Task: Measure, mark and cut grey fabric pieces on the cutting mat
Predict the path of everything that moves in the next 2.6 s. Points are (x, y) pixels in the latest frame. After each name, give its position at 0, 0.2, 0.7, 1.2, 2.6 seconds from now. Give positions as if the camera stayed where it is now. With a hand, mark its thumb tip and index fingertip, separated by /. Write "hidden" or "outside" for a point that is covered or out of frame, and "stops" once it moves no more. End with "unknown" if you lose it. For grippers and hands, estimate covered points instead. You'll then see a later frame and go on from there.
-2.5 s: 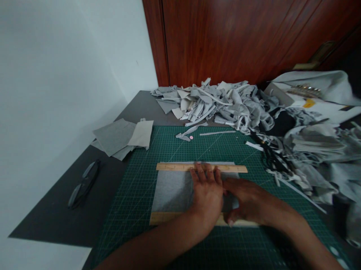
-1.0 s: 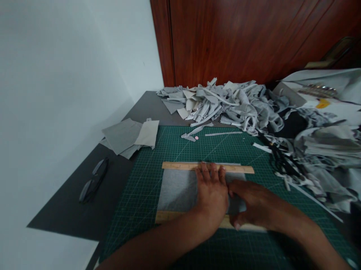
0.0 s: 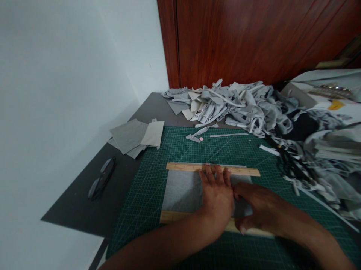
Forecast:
left hand: (231, 187)/(226, 169) (231, 187)/(226, 169) (231, 187)/(226, 168) (231, 187)/(225, 170) (233, 178)/(227, 176)
right hand: (243, 224)/(232, 204) (244, 224)/(231, 203) (243, 224)/(232, 203) (241, 224)/(230, 201) (247, 173)/(244, 156)

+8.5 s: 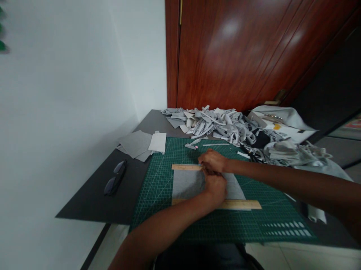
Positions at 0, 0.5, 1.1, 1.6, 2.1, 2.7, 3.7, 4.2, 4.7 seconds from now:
small pale blue tailor's chalk: (200, 164) (207, 163) (220, 164) (232, 164) (228, 164) (209, 163) (175, 163) (175, 163) (191, 164)
right hand: (205, 165)/(202, 167) (211, 165)/(211, 168) (223, 164)/(222, 168) (236, 164)/(233, 168) (231, 164)/(227, 166) (211, 164)/(208, 166) (178, 163)/(175, 166) (178, 163)/(176, 166) (195, 164)/(194, 168)

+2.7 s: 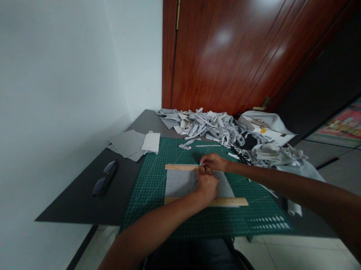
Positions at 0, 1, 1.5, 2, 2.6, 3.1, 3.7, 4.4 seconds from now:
small pale blue tailor's chalk: (202, 164) (169, 164) (169, 164) (184, 164) (207, 165) (227, 162) (218, 152) (221, 152)
right hand: (204, 164)/(200, 166) (171, 164)/(168, 166) (171, 164)/(169, 167) (188, 164)/(187, 168) (209, 166)/(209, 169) (229, 162)/(226, 165) (218, 150)/(220, 153) (236, 152)/(234, 153)

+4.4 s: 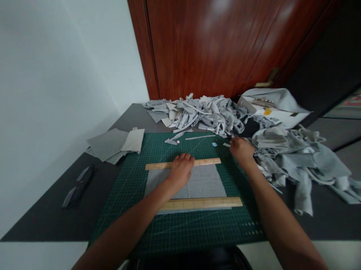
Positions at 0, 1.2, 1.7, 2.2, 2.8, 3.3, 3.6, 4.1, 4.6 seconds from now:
narrow wooden ruler: (183, 164) (166, 152) stops
wide wooden ruler: (193, 203) (193, 203) (196, 204) (192, 202) (194, 208) (201, 201) (204, 206) (206, 207) (217, 207)
black scissors: hidden (238, 151) (234, 146) (232, 143) (226, 142) (223, 136) (241, 142) (239, 146) (243, 149)
left hand: (186, 166)/(191, 165) (189, 163)/(182, 160) (218, 218)/(213, 196) (224, 213)/(217, 198) (223, 222)/(216, 209) (224, 224)/(223, 220) (225, 233)/(227, 234) (222, 229)/(224, 232) (216, 209)/(231, 212)
right hand: (231, 142)/(230, 143) (238, 151)/(238, 140) (233, 140)/(236, 143) (225, 138)/(231, 141) (221, 141)/(220, 139) (217, 145)/(222, 135) (240, 147)/(243, 141) (240, 152)/(240, 144) (225, 147)/(220, 142)

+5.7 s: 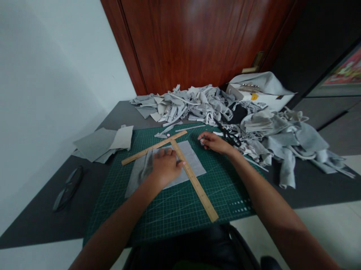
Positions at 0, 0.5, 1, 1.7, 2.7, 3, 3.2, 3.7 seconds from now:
wide wooden ruler: (191, 174) (193, 177) (203, 181) (209, 182) stops
grey rectangular fabric piece: (164, 167) (167, 167) (171, 167) stops
left hand: (183, 163)/(177, 155) (191, 162)/(187, 145) (199, 171)/(193, 152) (207, 174)/(198, 153) stops
right hand: (199, 141)/(198, 141) (202, 143)/(201, 145) (205, 141)/(205, 144) (204, 146)/(206, 147) (203, 147)/(204, 146) (203, 144)/(206, 144) (204, 145)/(204, 144) (202, 150)/(199, 153)

